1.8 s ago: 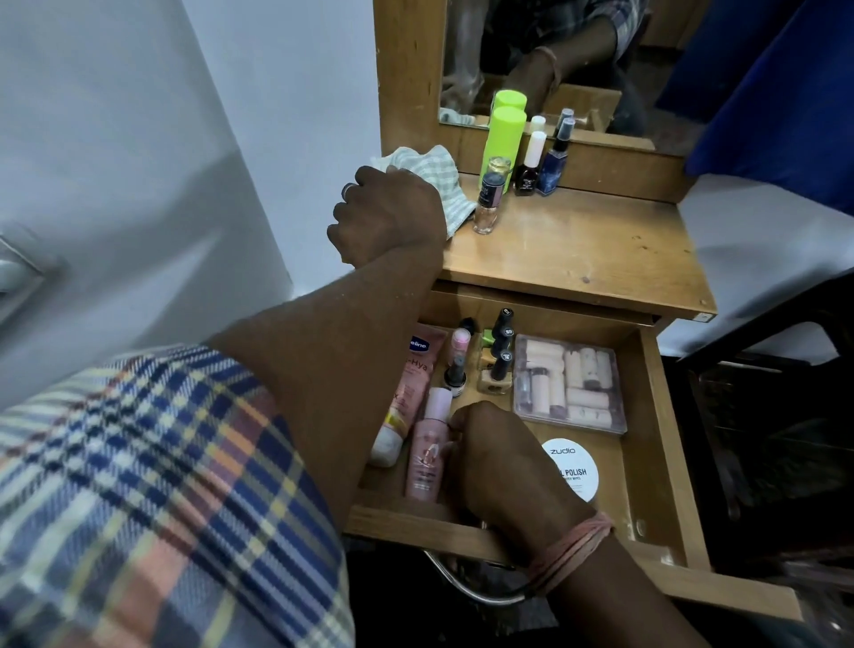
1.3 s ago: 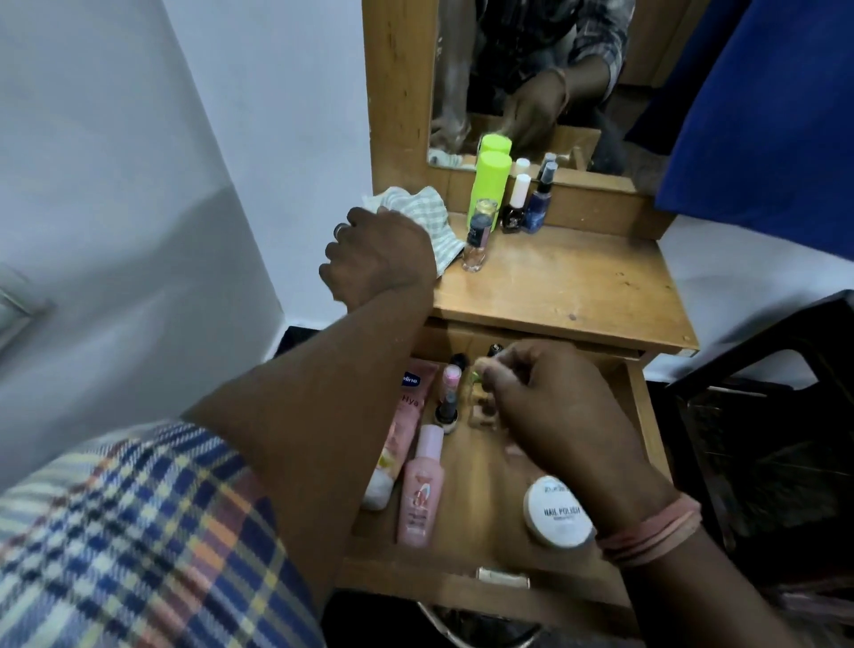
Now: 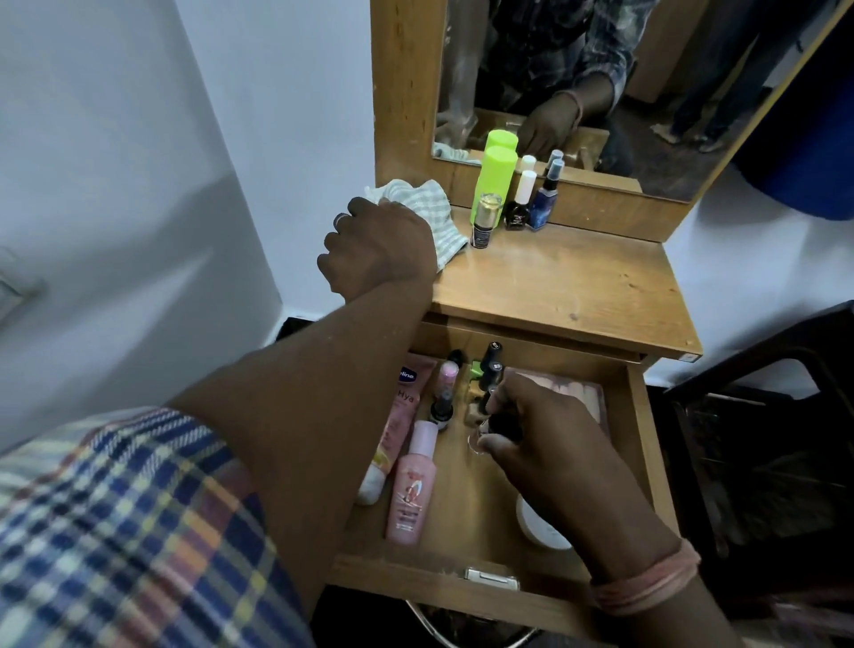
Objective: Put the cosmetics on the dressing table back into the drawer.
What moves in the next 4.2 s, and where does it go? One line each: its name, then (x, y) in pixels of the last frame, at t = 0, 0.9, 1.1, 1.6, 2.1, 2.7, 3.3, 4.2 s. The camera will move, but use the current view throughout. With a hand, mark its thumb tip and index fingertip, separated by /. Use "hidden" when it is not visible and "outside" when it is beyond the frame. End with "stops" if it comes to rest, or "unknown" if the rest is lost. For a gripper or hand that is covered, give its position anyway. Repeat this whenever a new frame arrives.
gold-capped nail polish bottle: (484, 222) (484, 222) (484, 222) (505, 313) (492, 470) (489, 470) stops
dark nail polish bottle with white cap: (520, 200) (520, 200) (520, 200) (520, 200) (520, 200) (520, 200) (520, 200) (488, 339)
right hand: (480, 439)/(484, 414) (499, 297)/(522, 307) (491, 215)/(497, 178) (498, 319)/(519, 293) (482, 487)/(487, 463) (474, 489)/(487, 449) (509, 254)/(521, 260) (495, 315)/(489, 306)

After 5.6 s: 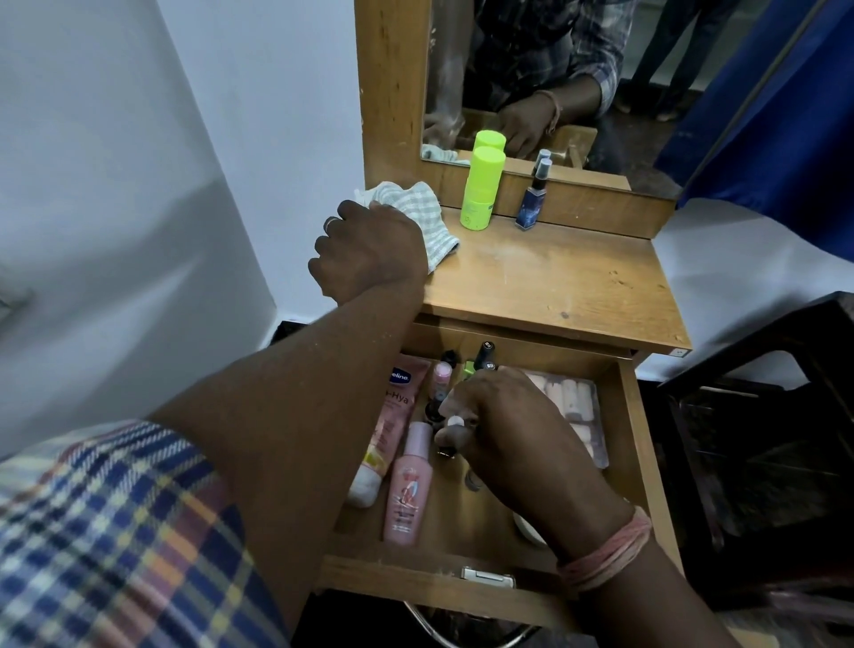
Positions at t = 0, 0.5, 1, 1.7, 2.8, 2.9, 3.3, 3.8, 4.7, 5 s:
blue nail polish bottle: (532, 198) (532, 198) (534, 188) (568, 408) (507, 459) stops
neon green bottle: (480, 188) (480, 188) (480, 188) (480, 188) (480, 188) (480, 188) (480, 188) (483, 196) (456, 487) (456, 490)
right hand: (434, 429)/(436, 410) (490, 300)/(495, 324) (534, 171)/(538, 149) (578, 381)/(589, 379) (505, 448)/(514, 419) (508, 435)/(526, 416) (475, 275)/(491, 258) (470, 193)/(494, 146) (446, 510)/(434, 461) (439, 519)/(431, 448)

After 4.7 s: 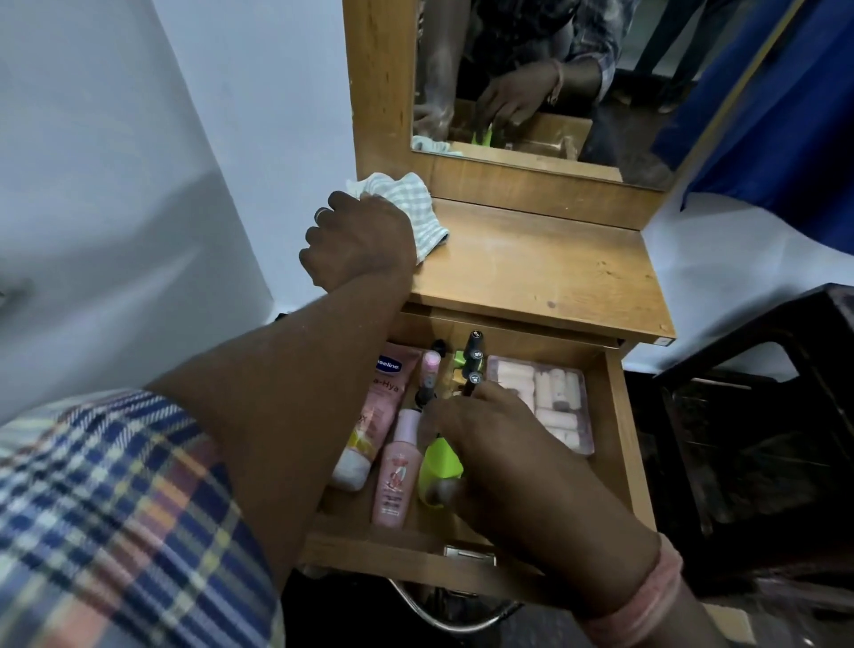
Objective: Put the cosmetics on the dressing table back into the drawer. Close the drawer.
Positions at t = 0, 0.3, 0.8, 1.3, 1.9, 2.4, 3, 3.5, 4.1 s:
wooden drawer with metal handle: (467, 458) (467, 458) (467, 458) (467, 458) (463, 459) (463, 429) (469, 363) (471, 346) (471, 336)
left hand: (365, 195)/(344, 215) (366, 194)/(343, 215) (364, 178)/(339, 204) (428, 575)/(462, 564) outside/(466, 629) (456, 603)/(463, 588) (456, 445)/(472, 433) (455, 381)/(469, 388) (458, 349)/(463, 369)
right hand: (431, 492)/(419, 446) (424, 501)/(417, 433) (510, 471)/(529, 488) (493, 632)/outside outside (479, 602)/(471, 586) (499, 451)/(494, 443) (495, 394)/(493, 391) (501, 366)/(494, 377)

